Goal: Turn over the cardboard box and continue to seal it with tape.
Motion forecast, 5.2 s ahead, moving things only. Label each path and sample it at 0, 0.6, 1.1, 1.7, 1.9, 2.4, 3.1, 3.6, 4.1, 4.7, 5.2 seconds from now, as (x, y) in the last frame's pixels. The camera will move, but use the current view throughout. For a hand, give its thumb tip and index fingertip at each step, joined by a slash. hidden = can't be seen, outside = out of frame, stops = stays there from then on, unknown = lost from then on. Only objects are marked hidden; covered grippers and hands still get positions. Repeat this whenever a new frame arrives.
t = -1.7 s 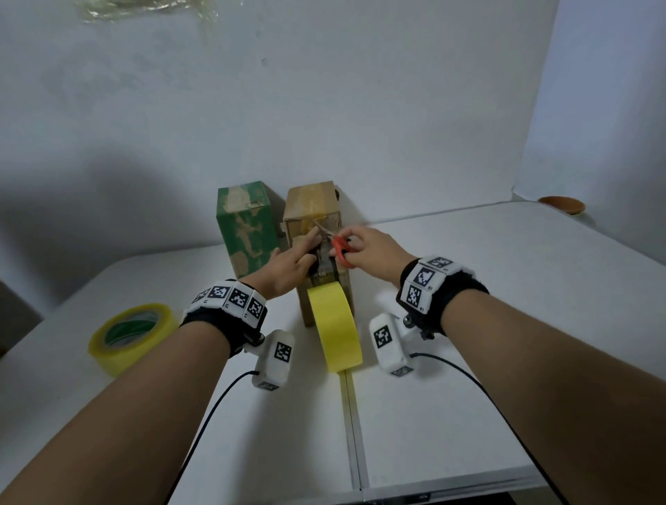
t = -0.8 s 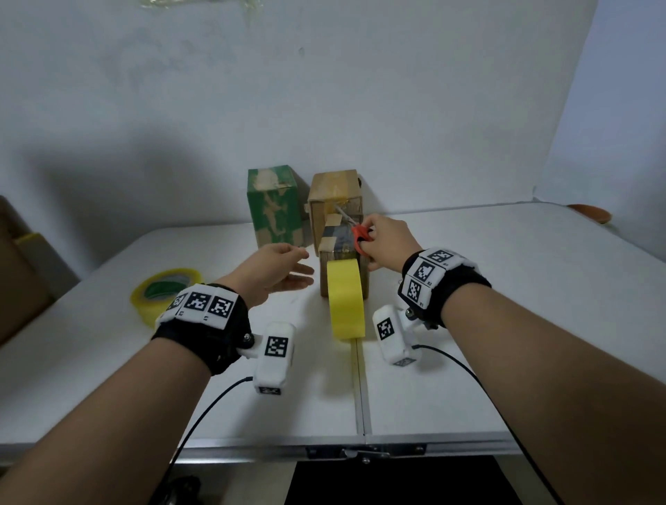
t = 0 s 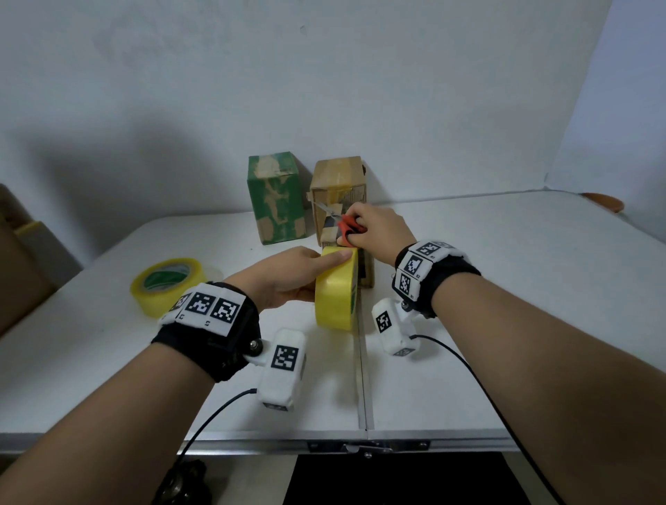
red-handled scissors: (344, 224) (345, 221) (347, 219) (368, 206) (372, 232) (383, 262) (371, 259) (371, 268) (403, 281) (397, 284) (392, 286)
yellow tape roll: (337, 289) (333, 309) (334, 309) (335, 305) (334, 308) (334, 307) (335, 306) (334, 306) (335, 308) (333, 311) (306, 291)
left hand: (351, 250)/(345, 270) (352, 258)/(344, 288) (355, 260)/(345, 279) (338, 263)/(348, 275) (337, 267)/(346, 275) (339, 267)/(349, 276) (344, 267)/(349, 275) (345, 264)/(352, 276) (345, 266)/(348, 275) (343, 265)/(349, 270) (309, 246)/(313, 249)
right hand: (340, 239)/(346, 225) (341, 235)/(349, 223) (339, 234)/(349, 220) (356, 203)/(354, 211) (362, 244)/(368, 249) (374, 271)/(380, 281) (371, 273)/(384, 274) (359, 277)/(379, 283) (401, 272)/(400, 265) (336, 232)/(333, 218) (350, 263)/(335, 215)

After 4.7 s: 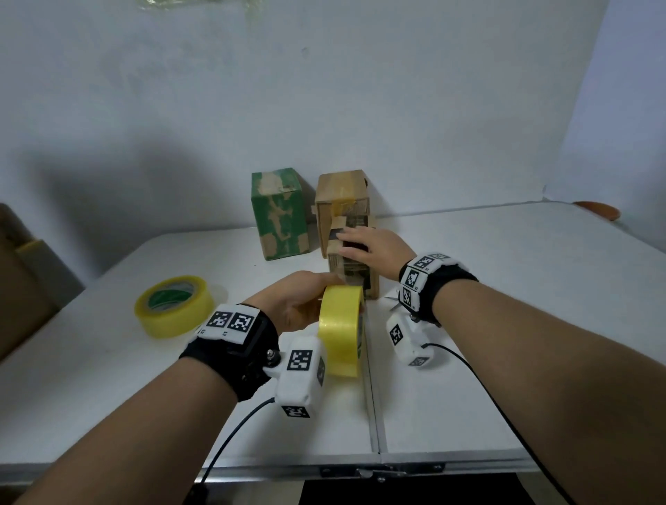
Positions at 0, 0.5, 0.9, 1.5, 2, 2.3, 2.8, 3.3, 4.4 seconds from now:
red-handled scissors: (428, 298) (442, 299) stops
yellow tape roll: (341, 330) (314, 310) (301, 289) (276, 300) (273, 312) (273, 311) (250, 307) (248, 308) (256, 282)
small cardboard box with black tape: (353, 260) (352, 266) (353, 262) (354, 242) (354, 242) (354, 242) (354, 242) (354, 242) (354, 256)
left hand: (350, 283)/(356, 288) (315, 264)/(319, 267) (316, 267)/(316, 257) (298, 280)/(302, 268) (293, 301)/(303, 287) (291, 301)/(300, 278) (272, 298)/(280, 294) (272, 296)/(278, 286) (360, 277)/(367, 278)
right hand: (341, 248)/(337, 234) (355, 279)/(339, 231) (360, 273)/(342, 230) (306, 263)/(308, 245) (306, 296)/(313, 296) (305, 308)/(312, 310) (299, 308)/(297, 306) (303, 296)/(307, 304) (375, 241)/(352, 237)

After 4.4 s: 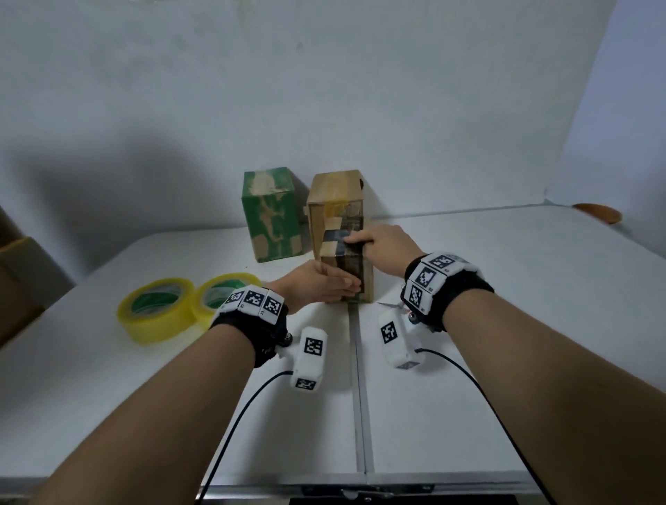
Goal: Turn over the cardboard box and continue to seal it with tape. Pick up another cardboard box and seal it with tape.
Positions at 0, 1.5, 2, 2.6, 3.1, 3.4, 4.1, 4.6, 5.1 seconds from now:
small cardboard box with black tape: (347, 260) (416, 219) (426, 183) (427, 207) stops
large brown cardboard box: (335, 201) (335, 201) (339, 212) (356, 224) (359, 233) (355, 238) (351, 258) (345, 254) (344, 253)
left hand: (352, 282)/(359, 283) (419, 219)/(413, 188) (343, 182)/(338, 173) (370, 200)/(368, 196) (336, 231)/(341, 244) (333, 236)/(333, 252) (357, 222)/(325, 177) (378, 229)/(330, 196) (313, 215)/(296, 212)
right hand: (368, 245)/(344, 240) (427, 182)/(418, 213) (408, 189)/(435, 173) (376, 179)/(379, 194) (377, 216)/(380, 218) (372, 228)/(373, 216) (396, 279)/(388, 271) (398, 281)/(377, 274) (385, 235)/(401, 238)

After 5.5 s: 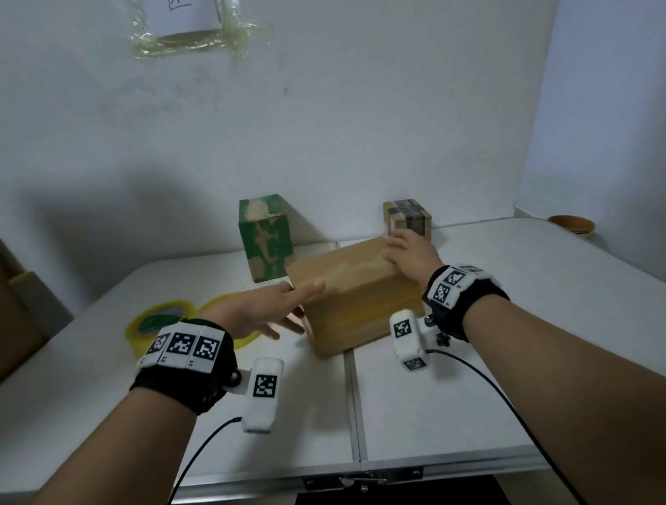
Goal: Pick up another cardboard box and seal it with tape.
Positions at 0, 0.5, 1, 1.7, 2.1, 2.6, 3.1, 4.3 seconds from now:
yellow tape roll: (229, 318) (229, 318) (229, 318) (229, 318) (229, 318) (229, 318) (229, 318) (226, 226)
large brown cardboard box: (356, 295) (344, 305) (342, 300) (308, 294) stops
left hand: (323, 281)/(307, 288) (303, 269)/(298, 263) (294, 272)/(290, 270) (327, 285)/(312, 266) (325, 288)/(311, 265) (326, 288)/(313, 264) (324, 286)/(314, 264) (259, 257)/(255, 239)
right hand: (382, 248)/(393, 231) (386, 254)/(398, 261) (381, 257)/(395, 266) (338, 270)/(337, 267) (325, 277)/(330, 277) (326, 274)/(331, 275) (332, 265)/(332, 266) (291, 185)/(276, 185)

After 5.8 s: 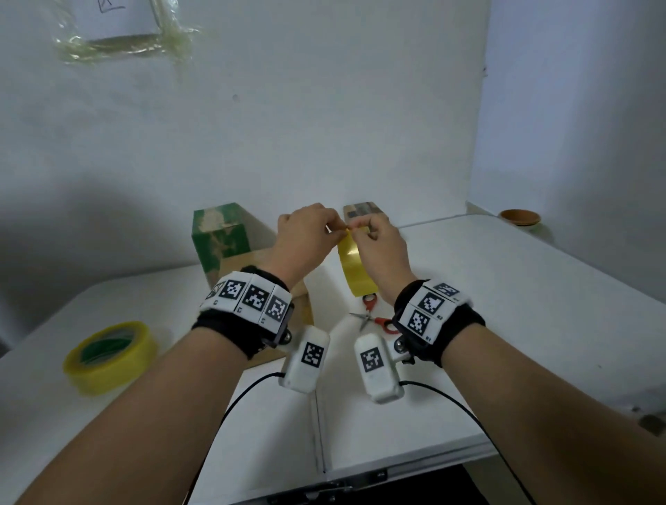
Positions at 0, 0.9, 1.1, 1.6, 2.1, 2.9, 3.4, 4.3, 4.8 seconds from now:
yellow tape roll: (357, 261) (359, 299) (355, 308) (346, 317) (344, 319) (344, 321) (318, 294) (324, 321) (321, 322)
large brown cardboard box: (273, 302) (273, 302) (273, 302) (258, 309) (256, 309) (265, 310) stops
left hand: (342, 225)/(343, 226) (332, 232)/(327, 239) (314, 238)/(311, 232) (285, 291)/(256, 301) (282, 275)/(263, 283) (322, 265)/(315, 270) (281, 242)/(271, 250) (263, 255)/(257, 260) (269, 266)/(260, 265)
right hand: (357, 227)/(349, 224) (349, 251)/(346, 258) (343, 264)/(342, 269) (336, 270)/(334, 274) (335, 272)/(332, 275) (334, 272)/(332, 277) (313, 241)/(324, 255) (304, 268)/(306, 274) (301, 279)/(283, 285)

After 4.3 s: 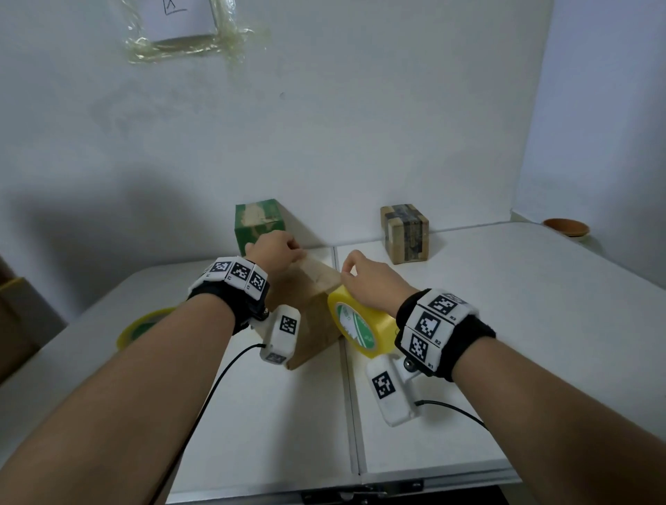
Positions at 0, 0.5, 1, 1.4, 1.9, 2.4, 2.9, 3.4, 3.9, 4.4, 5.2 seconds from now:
yellow tape roll: (362, 322) (359, 323) (358, 328) (359, 330) (360, 328) (333, 237) (316, 194) (343, 181) (326, 190) (317, 195) (356, 265)
large brown cardboard box: (305, 305) (306, 309) (291, 305) (288, 305) (290, 305) (291, 275) (289, 266) (315, 257) (318, 295) (312, 306) (319, 313)
left hand: (303, 251)/(297, 256) (308, 263)/(299, 261) (313, 272)/(320, 263) (321, 293)/(328, 277) (316, 307)/(299, 270) (286, 228)/(286, 236) (278, 213)/(259, 234) (336, 254)/(296, 197) (312, 269)/(295, 222) (324, 272)/(315, 219) (329, 270)/(307, 221)
right hand: (346, 268)/(347, 274) (341, 278)/(323, 283) (341, 281)/(324, 281) (341, 282)/(327, 282) (335, 277)/(338, 271) (316, 176)/(321, 181) (300, 136)/(308, 157) (342, 134)/(329, 161) (317, 143)/(309, 167) (313, 155)/(299, 195) (346, 206)/(332, 245)

